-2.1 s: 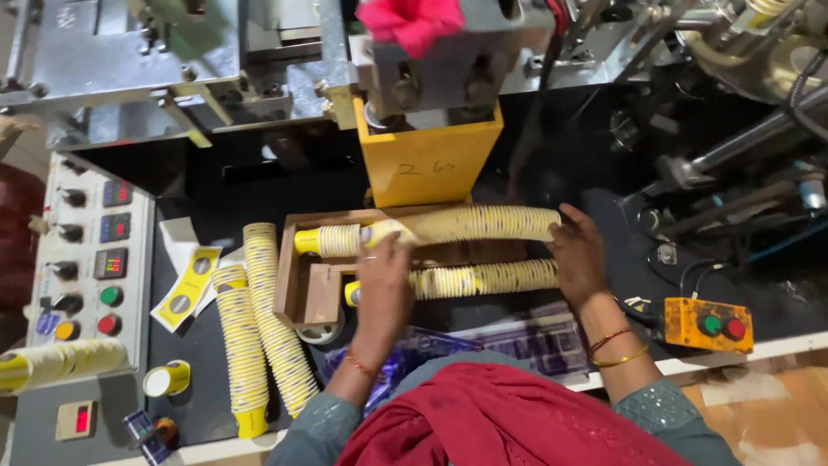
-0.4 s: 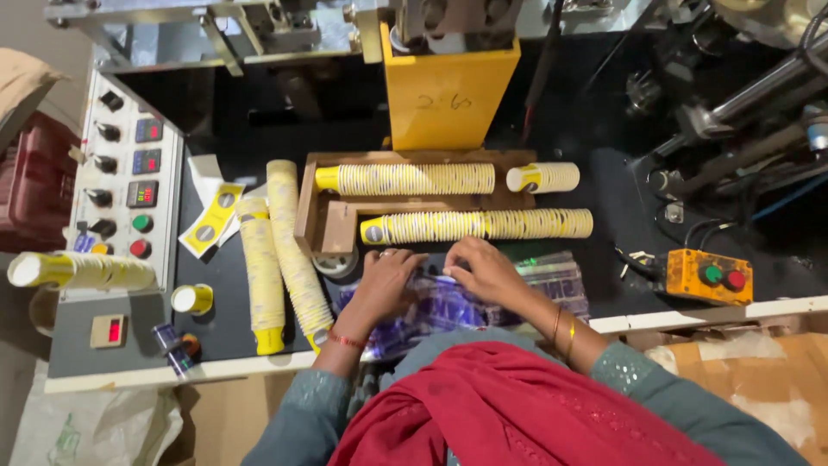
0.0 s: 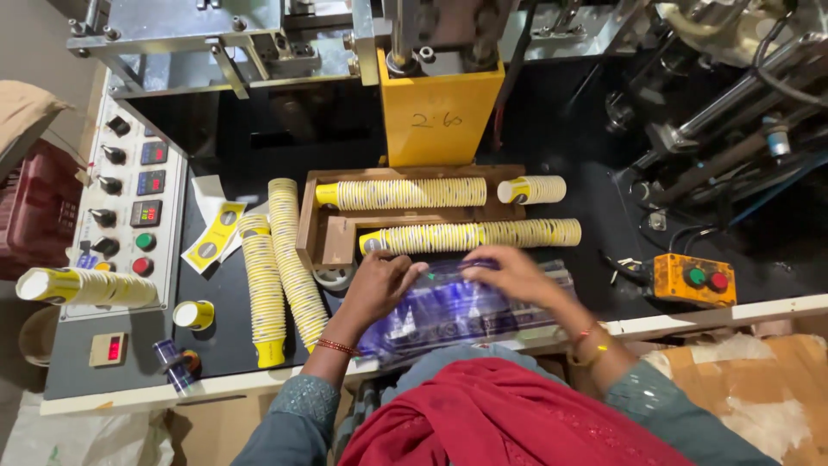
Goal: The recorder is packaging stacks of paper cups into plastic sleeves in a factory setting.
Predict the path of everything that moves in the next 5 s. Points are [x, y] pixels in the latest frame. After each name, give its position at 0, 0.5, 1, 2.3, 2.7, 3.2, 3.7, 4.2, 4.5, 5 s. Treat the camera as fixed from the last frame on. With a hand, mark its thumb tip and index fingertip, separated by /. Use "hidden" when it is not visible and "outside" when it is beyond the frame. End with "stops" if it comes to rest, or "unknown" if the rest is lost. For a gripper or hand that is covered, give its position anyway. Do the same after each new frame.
clear plastic sleeve with purple print: [440, 298] [506, 280] [485, 288] [464, 238] [462, 246] [456, 254] [447, 264] [456, 284] [446, 285] [463, 305]
left hand: [421, 270]/[399, 280] [408, 306]/[403, 299] [378, 270]/[362, 300] [436, 252]/[430, 226] [426, 291]/[420, 281] [455, 312]/[456, 305] [448, 285]/[442, 271] [439, 277]/[441, 292] [479, 302]/[460, 314] [465, 291]/[469, 273]
right hand: [467, 277]/[465, 269] [630, 244]/[629, 239] [608, 240]/[614, 243] [507, 235]/[513, 212] [503, 261]/[525, 251] [493, 260]/[507, 256] [493, 275]/[498, 272] [494, 303]/[491, 293] [480, 294]/[484, 276] [477, 282]/[486, 287]

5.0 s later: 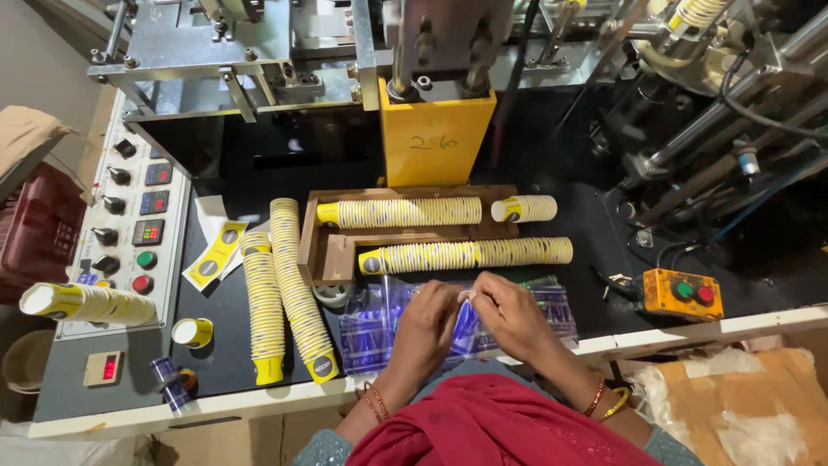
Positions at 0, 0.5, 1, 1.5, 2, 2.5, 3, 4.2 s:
long stack of yellow paper cups: [400, 212] [400, 212] [420, 248] [446, 261] [450, 294] [467, 297] [447, 304] hidden
clear plastic sleeve with purple print: [462, 317] [413, 285] [391, 281] [403, 319] [410, 138] [428, 143] [435, 199] [483, 257]
left hand: [463, 303]/[466, 286] [373, 227]/[378, 237] [353, 233]/[355, 221] [446, 281]/[461, 251] [371, 120]/[372, 99] [393, 140]/[394, 121] [444, 336]/[448, 315] [513, 272]/[507, 219]
right hand: [475, 295]/[483, 300] [460, 237]/[467, 239] [469, 258]/[467, 242] [457, 213]/[416, 139] [432, 252]/[398, 187] [451, 255]/[429, 178] [514, 409]/[487, 304] [551, 296]/[533, 274]

